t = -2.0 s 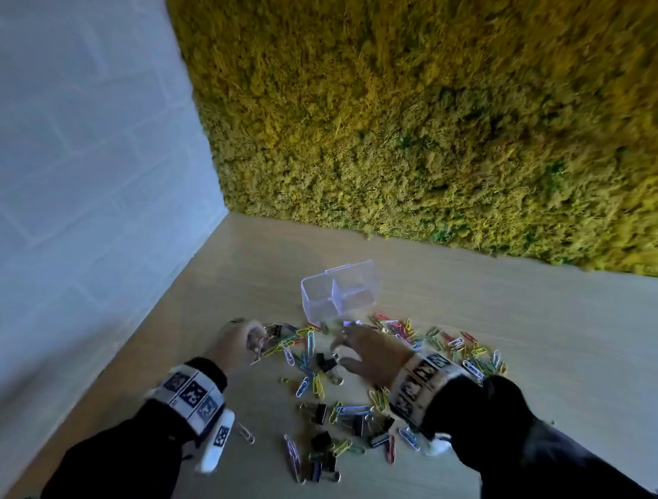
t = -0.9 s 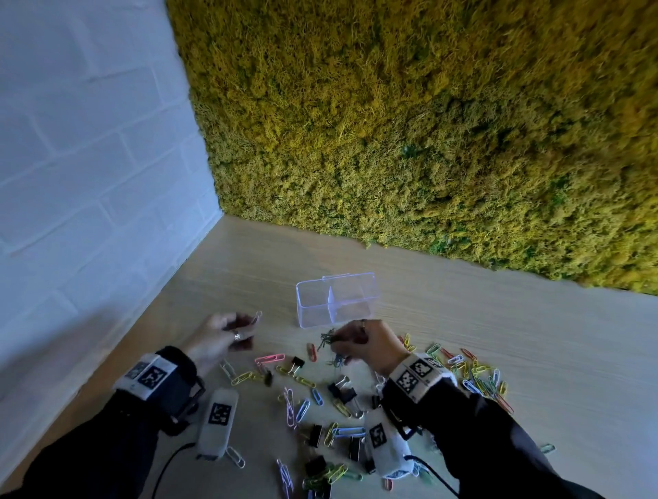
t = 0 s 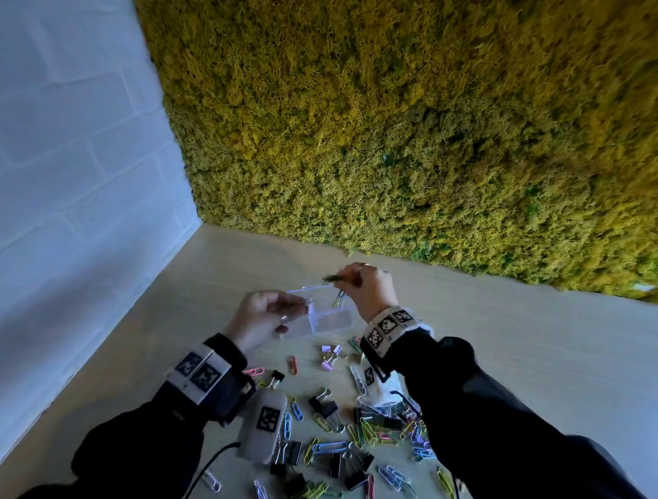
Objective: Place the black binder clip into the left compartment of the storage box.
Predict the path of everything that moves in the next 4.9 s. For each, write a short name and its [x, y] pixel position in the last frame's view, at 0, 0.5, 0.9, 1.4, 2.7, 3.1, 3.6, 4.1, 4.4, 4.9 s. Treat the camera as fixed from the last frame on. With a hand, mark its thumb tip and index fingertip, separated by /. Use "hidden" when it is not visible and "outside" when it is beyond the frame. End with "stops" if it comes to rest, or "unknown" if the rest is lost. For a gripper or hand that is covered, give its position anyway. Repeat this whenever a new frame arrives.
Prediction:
clear plastic storage box: [320, 311] [320, 311] [327, 310] [330, 321] [335, 325] stops
small bunch of green, blue and yellow paper clips: [336, 289] [336, 315] [335, 318] [345, 328] [349, 338] stops
pale paper clip: [308, 303] [335, 287] hidden hidden hidden hidden hidden hidden hidden hidden
white paper clip: [211, 480] [211, 480] [211, 480] [211, 480] [211, 479] [232, 472] [232, 467] [233, 463] stops
black binder clip: hidden hidden hidden hidden hidden hidden [314, 419] [409, 334] [407, 336] [405, 338]
left hand: [300, 311]/[304, 304] [320, 288]/[329, 284] [323, 302]/[323, 280] [307, 339]/[314, 294] [205, 491]/[225, 458] [223, 463]/[238, 464] unknown
right hand: [338, 280]/[337, 274] [347, 286]/[345, 280] [347, 312]/[347, 277] [359, 320]/[353, 297] [303, 463]/[284, 435] [310, 451]/[301, 432] [302, 435]/[299, 428] [418, 339]/[417, 337] [382, 331]/[382, 324] [288, 374]/[286, 365]

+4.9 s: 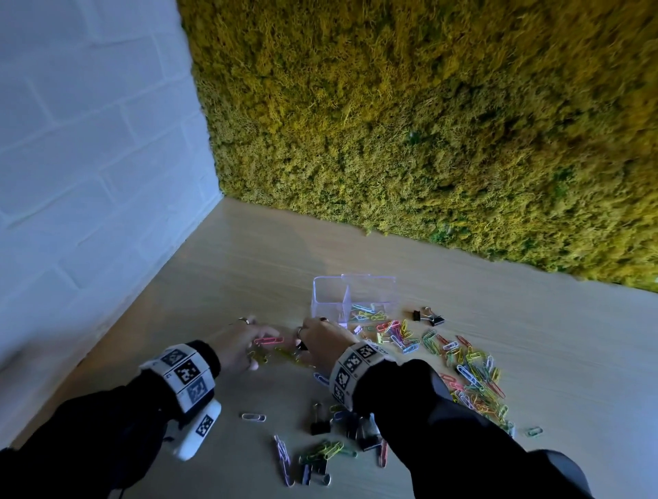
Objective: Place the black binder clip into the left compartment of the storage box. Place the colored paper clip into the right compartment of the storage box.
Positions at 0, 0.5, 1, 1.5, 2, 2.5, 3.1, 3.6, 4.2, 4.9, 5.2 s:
black binder clip: [300, 345] [467, 318] [463, 325] stops
black binder clip: [351, 377] [351, 377] [351, 377] [351, 377] [359, 378] [354, 350] [383, 326] [402, 309] [402, 309] [402, 309] hidden
black binder clip: hidden [368, 442] [368, 442] [368, 442] [372, 444] [388, 434] [492, 374] [505, 380] [505, 380] hidden hidden
bunch of multicolored paper clips: hidden hidden hidden hidden hidden hidden hidden hidden [423, 412] [376, 269] [371, 276]
bunch of red and pink paper clips: hidden hidden hidden hidden hidden hidden hidden [324, 386] [326, 389] [328, 317] [330, 316]
left hand: [259, 364]/[280, 332] [271, 352]/[276, 332] [336, 363]/[326, 335] [329, 381]/[342, 363] [356, 383]/[371, 371] [357, 367]/[367, 351] [420, 309]/[422, 299] [307, 397]/[316, 343] [321, 379]/[328, 377] [325, 332]/[330, 331] [328, 331]/[332, 332]
right hand: [307, 343]/[305, 335] [469, 323]/[467, 316] [431, 372]/[425, 361] [430, 410]/[435, 396] [374, 447]/[372, 415] [392, 438]/[384, 418] [487, 380]/[489, 371] [413, 453]/[420, 385] [424, 423]/[416, 407] [380, 279]/[375, 270] [372, 281]/[367, 272]

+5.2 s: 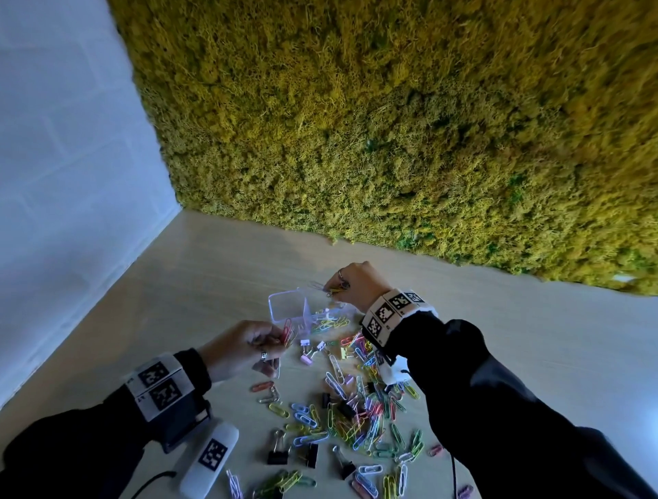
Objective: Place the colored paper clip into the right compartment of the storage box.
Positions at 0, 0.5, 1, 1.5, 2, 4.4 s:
clear plastic storage box: [309, 311] [309, 311] [323, 310] [325, 317] [321, 321] [320, 318]
bunch of multicolored paper clips: [331, 289] [331, 311] [328, 316] [335, 319] hidden hidden
bunch of red and pink paper clips: [285, 335] [288, 338] [325, 273] hidden hidden hidden
left hand: [284, 352]/[287, 353] [284, 357]/[289, 356] [328, 282]/[328, 273] [295, 319]/[317, 276] [283, 327]/[310, 292] [301, 333]/[313, 298]
right hand: [332, 295]/[327, 285] [336, 285]/[328, 273] [343, 314]/[342, 279] [341, 332]/[346, 298] [340, 337]/[336, 310] [316, 323]/[316, 321]

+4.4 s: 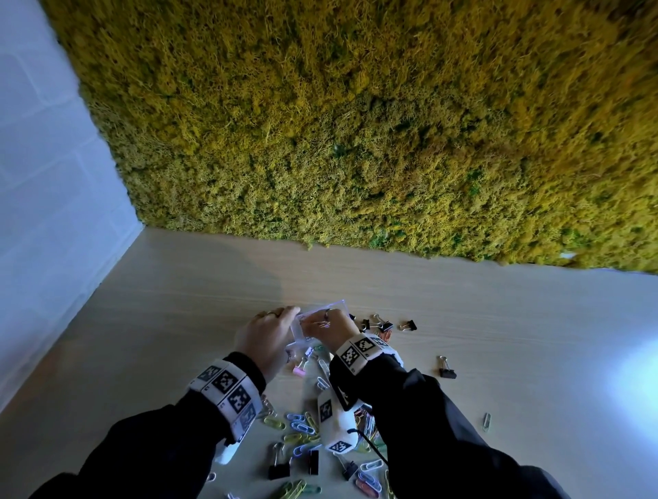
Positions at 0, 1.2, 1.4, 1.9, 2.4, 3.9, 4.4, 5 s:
small purple binder clip: hidden hidden hidden [319, 307] [338, 294] [428, 362] stops
few blue paper clips: hidden hidden hidden hidden hidden [390, 418] [331, 306] [322, 326]
left hand: [289, 342]/[297, 305] [285, 338]/[296, 297] [286, 342]/[297, 300] [276, 343]/[297, 308] [281, 344]/[299, 313] [305, 419]/[309, 420] unknown
right hand: [302, 329]/[301, 328] [318, 330]/[304, 325] [313, 334]/[303, 332] [325, 308]/[322, 306] [342, 293]/[341, 299] [382, 427]/[371, 421] [318, 315]/[312, 306] [337, 320]/[340, 287]

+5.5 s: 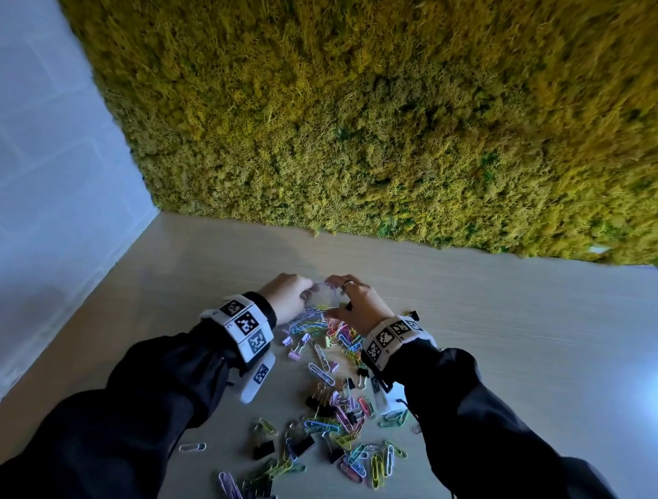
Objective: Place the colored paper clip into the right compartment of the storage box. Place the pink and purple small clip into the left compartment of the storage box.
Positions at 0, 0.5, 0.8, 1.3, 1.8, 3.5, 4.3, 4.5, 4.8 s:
clear plastic storage box: [304, 310] [266, 304] [262, 305] [262, 305] [262, 305] [271, 309] [266, 307] stops
handful of mixed colored paper clips: hidden [352, 342] [343, 352] [354, 365] [356, 350] [282, 294] [283, 304] [281, 314] [284, 312]
left hand: [298, 293]/[317, 290] [267, 309]/[286, 299] [300, 332]/[316, 322] [300, 382]/[322, 360] [312, 376]/[324, 356] [264, 276]/[265, 292] [249, 313]/[260, 275] [250, 320]/[262, 277] [249, 320]/[262, 274]
right hand: [323, 313]/[326, 281] [374, 325]/[369, 319] [340, 368]/[333, 335] [347, 387]/[350, 358] [352, 362]/[345, 352] [293, 306]/[290, 275] [304, 305]/[295, 303] [291, 315]/[279, 304] [286, 314]/[282, 300]

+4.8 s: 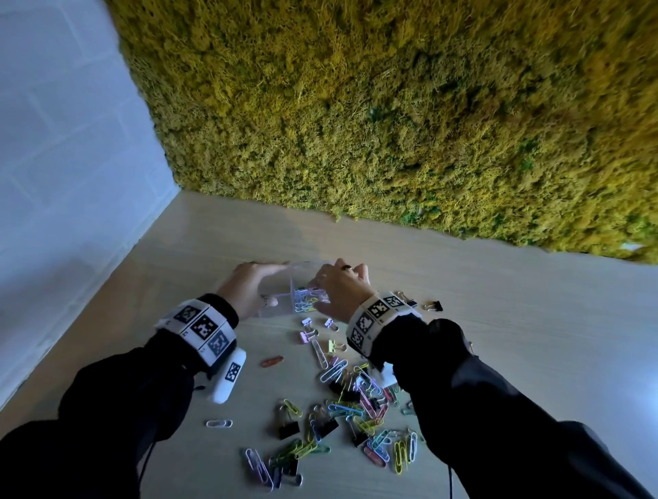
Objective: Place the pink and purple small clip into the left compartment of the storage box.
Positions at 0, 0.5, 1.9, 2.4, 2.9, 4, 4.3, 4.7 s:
handful of yellow and purple paper clips: hidden hidden hidden hidden [291, 381] [286, 349] [291, 298] [302, 279]
left hand: [274, 303]/[288, 258] [298, 446]/[291, 421] unknown
right hand: [311, 298]/[307, 285] [377, 449]/[378, 393] [390, 452]/[389, 407] [397, 413]/[389, 406] [377, 385]/[379, 388] [388, 414]/[386, 412] [359, 301]/[362, 307] [337, 268]/[330, 262]

